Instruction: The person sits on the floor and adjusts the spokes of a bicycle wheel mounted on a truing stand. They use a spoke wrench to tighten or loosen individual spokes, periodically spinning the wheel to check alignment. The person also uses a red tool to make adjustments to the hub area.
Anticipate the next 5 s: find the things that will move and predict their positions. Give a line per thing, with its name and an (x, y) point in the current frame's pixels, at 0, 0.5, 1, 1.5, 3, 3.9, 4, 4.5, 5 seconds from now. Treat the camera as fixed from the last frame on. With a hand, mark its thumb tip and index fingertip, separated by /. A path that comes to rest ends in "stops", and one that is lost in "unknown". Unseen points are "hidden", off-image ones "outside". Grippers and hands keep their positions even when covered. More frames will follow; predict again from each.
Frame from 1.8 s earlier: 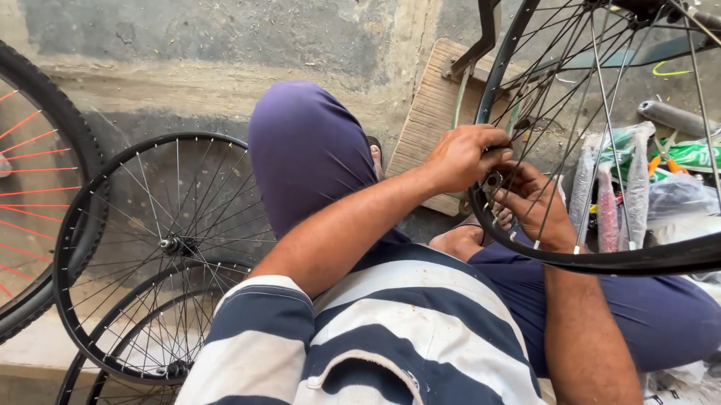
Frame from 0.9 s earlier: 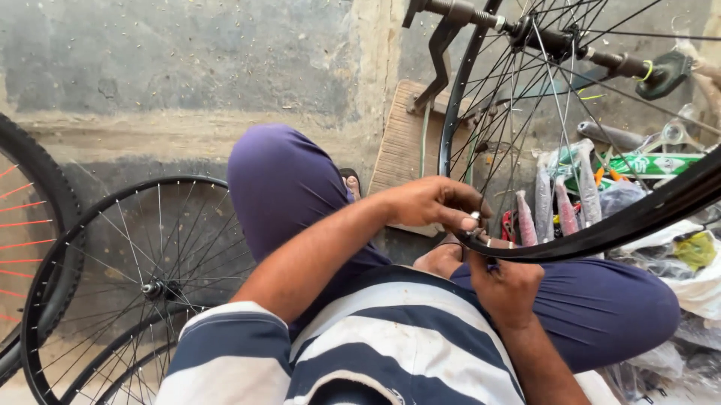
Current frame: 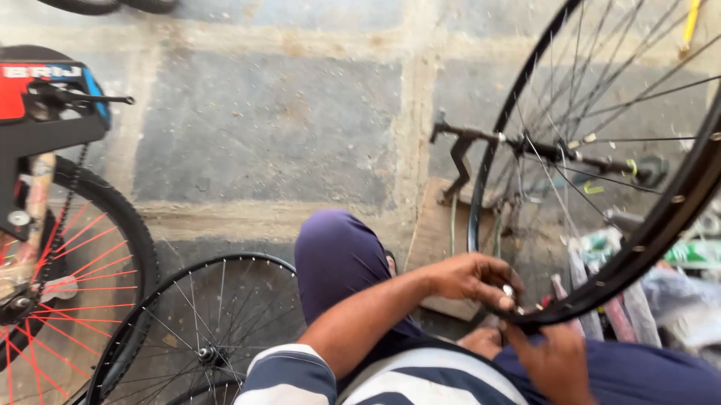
black spoked bicycle wheel without tire: (586, 152) (547, 204) (547, 214) (550, 217) (543, 209) (552, 187) (550, 178) (567, 171) (556, 174)
round metal spoke wrench: (508, 292) (501, 293) (483, 284) (480, 287) (495, 277) (488, 288) stops
left hand: (509, 306)/(521, 293) (486, 259)/(485, 253) (487, 263)/(485, 255) (485, 262)/(483, 242) (483, 255)/(483, 239) (488, 281)/(478, 263) (489, 293)/(488, 284) (501, 300)/(485, 272) (483, 295)/(486, 276)
right hand: (513, 323)/(522, 312) (506, 294)/(506, 278) (488, 291)/(487, 271) (481, 288)/(478, 271) (497, 280)/(498, 266) (475, 300)/(480, 297) (484, 310)/(491, 310) (490, 312)/(498, 302) (495, 289)/(495, 273)

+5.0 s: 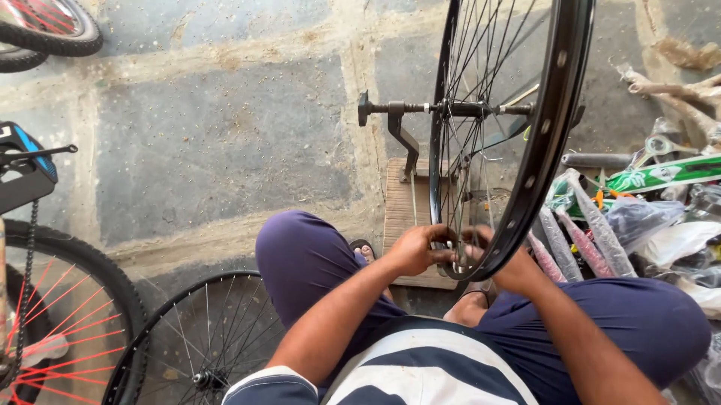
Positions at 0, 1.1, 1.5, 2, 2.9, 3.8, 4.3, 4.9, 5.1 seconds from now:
black spoked bicycle wheel without tire: (501, 113) (504, 162) (504, 163) (502, 158) (500, 152) (500, 154) (499, 155) (506, 154) (506, 154)
round metal spoke wrench: (462, 250) (488, 211) (487, 210) (473, 224) (453, 241) (448, 236) (446, 236) (455, 230) (447, 236)
left hand: (455, 258)/(455, 238) (447, 283)/(449, 263) (449, 283)/(450, 263) (449, 277)/(448, 253) (448, 203)/(452, 195) (454, 210)/(456, 203) (451, 205)/(451, 196) (451, 202)/(453, 190) (456, 209)/(455, 199)
right hand: (465, 248)/(464, 233) (481, 214)/(488, 198) (481, 216)/(489, 199) (471, 232)/(474, 214) (452, 249)/(451, 231) (447, 242)/(449, 233) (444, 240)/(442, 220) (454, 233)/(453, 221) (442, 241)/(447, 231)

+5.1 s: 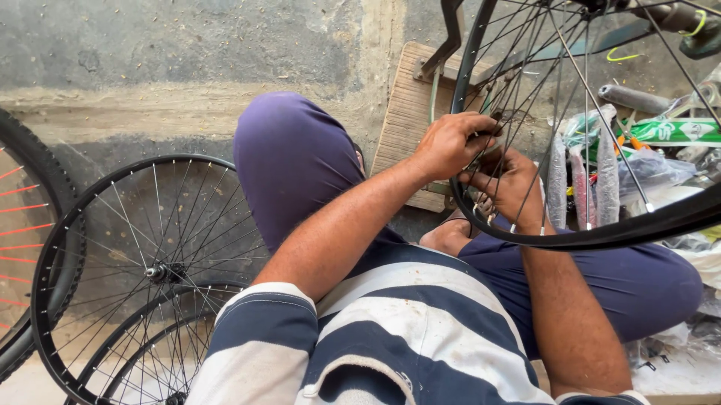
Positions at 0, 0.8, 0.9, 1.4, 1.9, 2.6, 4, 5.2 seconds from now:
black spoked bicycle wheel without tire: (586, 84) (583, 86) (586, 87) (582, 90) (583, 89) (583, 91) (573, 78) (612, 5)
round metal spoke wrench: (471, 170) (465, 163) (468, 165) (464, 172) (463, 171) (462, 169) (486, 165) (472, 168)
left hand: (493, 140)/(495, 126) (497, 112)/(493, 105) (510, 127)/(500, 109) (509, 129)/(498, 112) (511, 136)/(497, 110) (492, 126)/(481, 90) (490, 131)/(482, 85) (484, 125)/(473, 80)
right hand: (465, 175)/(472, 163) (465, 168)/(473, 154) (471, 166)/(476, 152) (472, 178)/(468, 161) (454, 176)/(467, 168) (468, 175)/(461, 157) (488, 168)/(486, 150) (465, 174)/(469, 158)

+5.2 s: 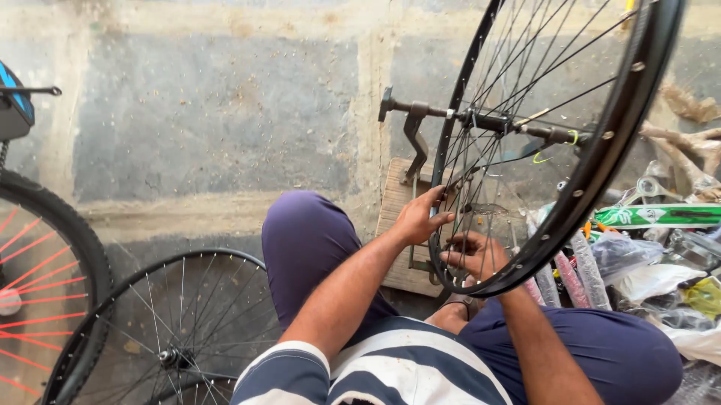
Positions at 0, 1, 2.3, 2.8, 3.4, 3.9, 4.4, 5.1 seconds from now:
black spoked bicycle wheel without tire: (530, 129) (522, 170) (514, 188) (517, 187) (510, 192) (510, 192) (510, 192) (522, 183)
round metal spoke wrench: (449, 251) (458, 238) (477, 239) (479, 240) (477, 239) (477, 235) stops
left hand: (453, 215)/(441, 183) (497, 304)/(487, 275) (443, 297)/(446, 279) (475, 312)/(461, 291) (417, 250)/(416, 250) (415, 252)/(421, 246) (415, 247)/(422, 244) (448, 305)/(449, 285)
right hand: (444, 256)/(447, 243) (458, 235)/(463, 226) (481, 240)/(495, 237) (482, 240)/(496, 236) (480, 238)/(495, 235) stops

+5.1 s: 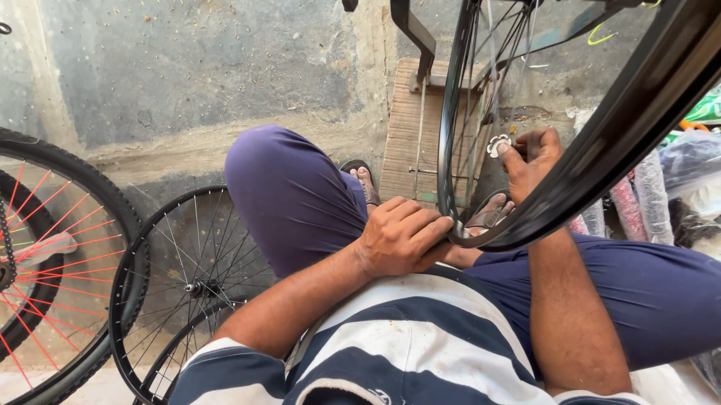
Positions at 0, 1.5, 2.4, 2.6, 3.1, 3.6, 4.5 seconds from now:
black spoked bicycle wheel without tire: (552, 79) (574, 38) (551, 57) (542, 61) (540, 66) (554, 27) (562, 56)
round metal spoke wrench: (499, 146) hidden (451, 137) (462, 179) (472, 195) (471, 191) (469, 202)
left hand: (446, 242)/(446, 220) (474, 180)/(461, 158) (450, 151)/(469, 139) (467, 188)/(471, 165) (464, 204)/(490, 184) (484, 208)/(466, 184) (467, 142)/(445, 98)
right hand: (503, 147)/(521, 141) (467, 198)/(482, 186) (464, 230)/(471, 224) (467, 231)/(477, 225) (483, 238)/(506, 233) (466, 231)/(476, 224) (478, 208)/(476, 186)

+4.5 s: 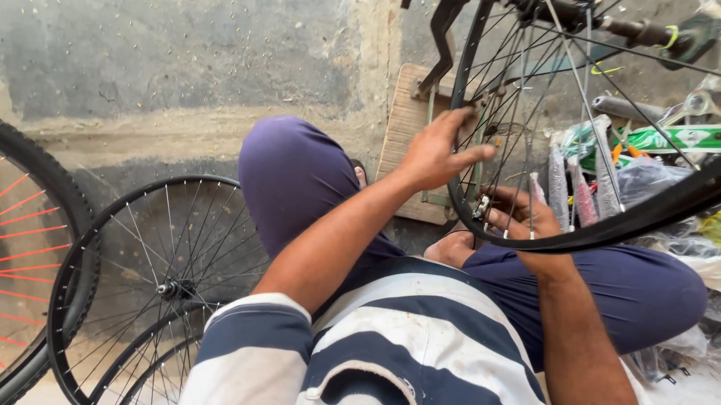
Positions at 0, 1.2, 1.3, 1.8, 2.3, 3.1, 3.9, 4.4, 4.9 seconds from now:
black spoked bicycle wheel without tire: (575, 84) (567, 94) (563, 91) (546, 105) (554, 106) (564, 105) (575, 105) (562, 102) (553, 108)
round metal spoke wrench: (482, 208) (464, 172) (461, 175) (457, 174) (468, 166) (503, 149) (501, 151) (471, 173) (461, 174)
left hand: (489, 152)/(467, 108) (481, 164)/(471, 116) (480, 165)/(470, 118) (469, 162)/(463, 118) (475, 157)/(463, 108) (456, 237)/(464, 217) (474, 244)/(479, 224) (493, 153)/(476, 101) (471, 159)/(468, 110)
right hand: (492, 215)/(489, 194) (460, 180)/(455, 149) (465, 178)/(460, 151) (445, 176)/(463, 163) (463, 165)/(473, 151) (502, 158)/(513, 144) (500, 160)/(509, 149) (469, 182)/(470, 168) (454, 178)/(463, 167)

